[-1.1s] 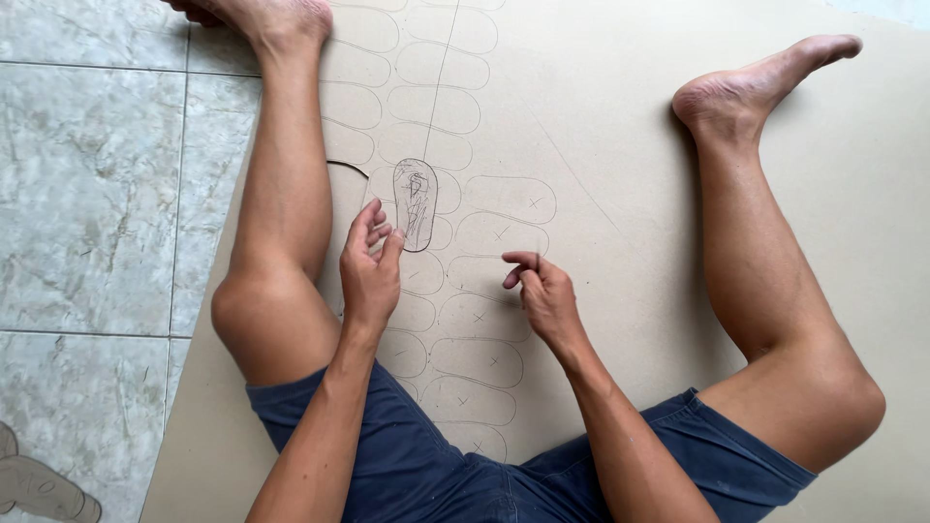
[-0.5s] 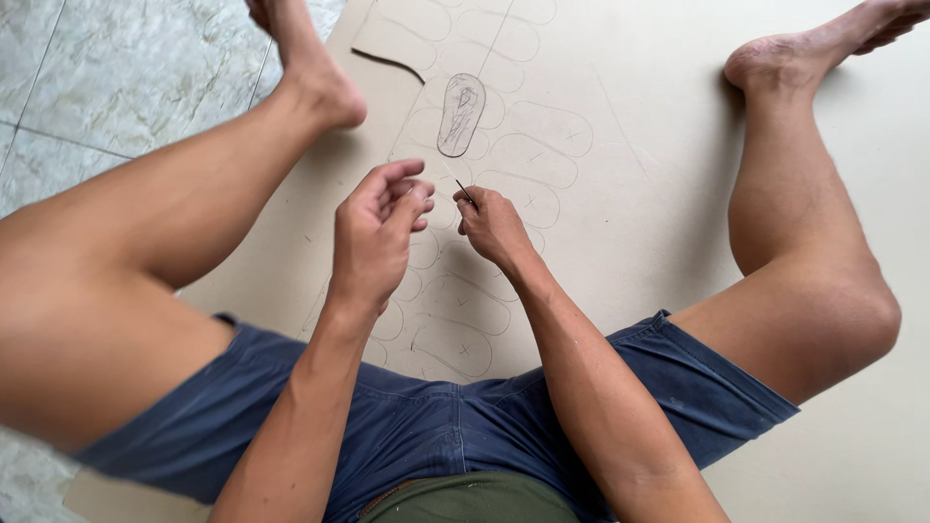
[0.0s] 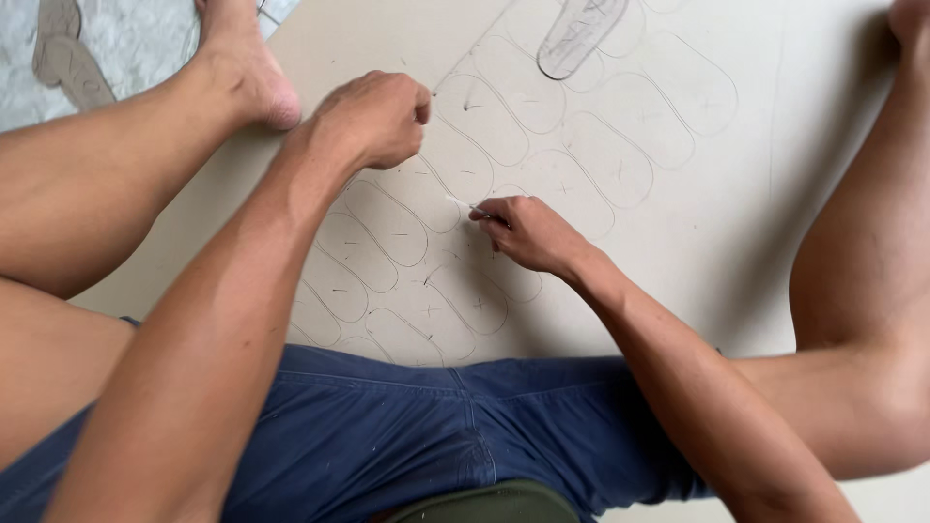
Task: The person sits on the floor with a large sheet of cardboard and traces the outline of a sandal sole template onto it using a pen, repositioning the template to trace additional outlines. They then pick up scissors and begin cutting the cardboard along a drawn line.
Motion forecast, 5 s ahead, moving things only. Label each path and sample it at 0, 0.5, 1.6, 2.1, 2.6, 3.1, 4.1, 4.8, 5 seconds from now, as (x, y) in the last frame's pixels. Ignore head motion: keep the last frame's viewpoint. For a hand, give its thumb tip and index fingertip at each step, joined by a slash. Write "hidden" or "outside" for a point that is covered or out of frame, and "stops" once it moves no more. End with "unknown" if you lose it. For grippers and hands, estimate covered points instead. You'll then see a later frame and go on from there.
scribbled cardboard sole template: (581, 32) (581, 32) (581, 32) (538, 63) (146, 81) (73, 117) stops
thin pen: (469, 208) (428, 376) (616, 120) (570, 125) (256, 101) (121, 26) hidden hidden hidden
left hand: (398, 130)/(417, 126) (289, 294)/(295, 301) (531, 106)/(522, 64) (529, 78)/(534, 92) (162, 238)/(171, 216) (106, 172)/(119, 156) (109, 318)/(125, 295) outside outside
right hand: (492, 228)/(478, 225) (447, 368)/(415, 341) (607, 118)/(630, 98) (541, 114)/(534, 131) (232, 143)/(255, 162) (44, 13)/(80, 36) (81, 224)/(87, 169) outside outside

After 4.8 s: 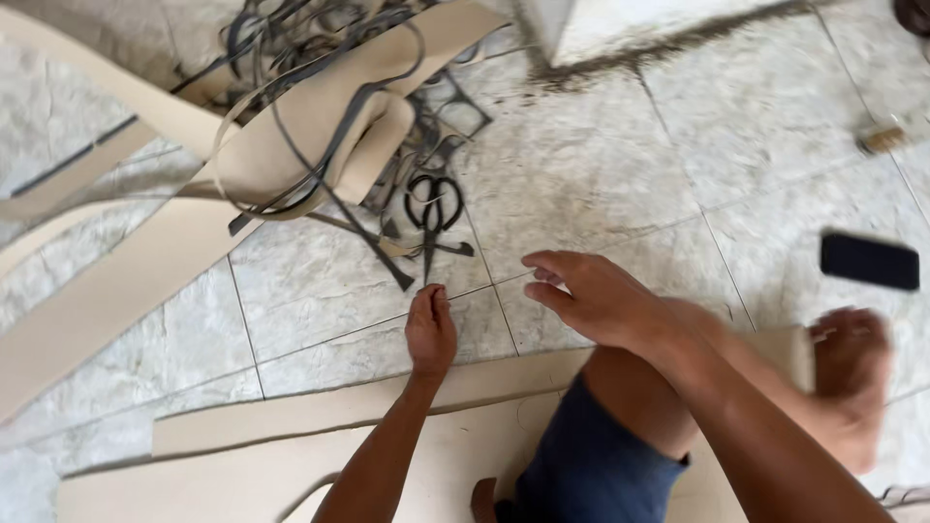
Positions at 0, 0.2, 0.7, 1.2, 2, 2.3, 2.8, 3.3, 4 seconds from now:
black scissors: (432, 222) (432, 222) (442, 223) (504, 216) (317, 412) (352, 405) (471, 298) (486, 303) (496, 319)
large cardboard sheet with traced outlines: (291, 479) (291, 479) (291, 479) (291, 479) (291, 479) (291, 479) (291, 479) (493, 483) (505, 479)
left hand: (442, 272)/(441, 263) (443, 275)/(440, 263) (368, 308)/(359, 300) (410, 318)/(394, 309) (362, 268)/(362, 266) (358, 259)/(364, 260) (529, 348)/(510, 343) (533, 364)/(525, 351) (537, 363)/(524, 353)
right hand: (524, 288)/(523, 262) (492, 237)/(485, 214) (468, 213)/(436, 205) (544, 211)/(528, 217) (356, 387)/(357, 368) (359, 392)/(384, 380) (456, 305)/(480, 271) (483, 303)/(500, 276) (506, 317)/(503, 284)

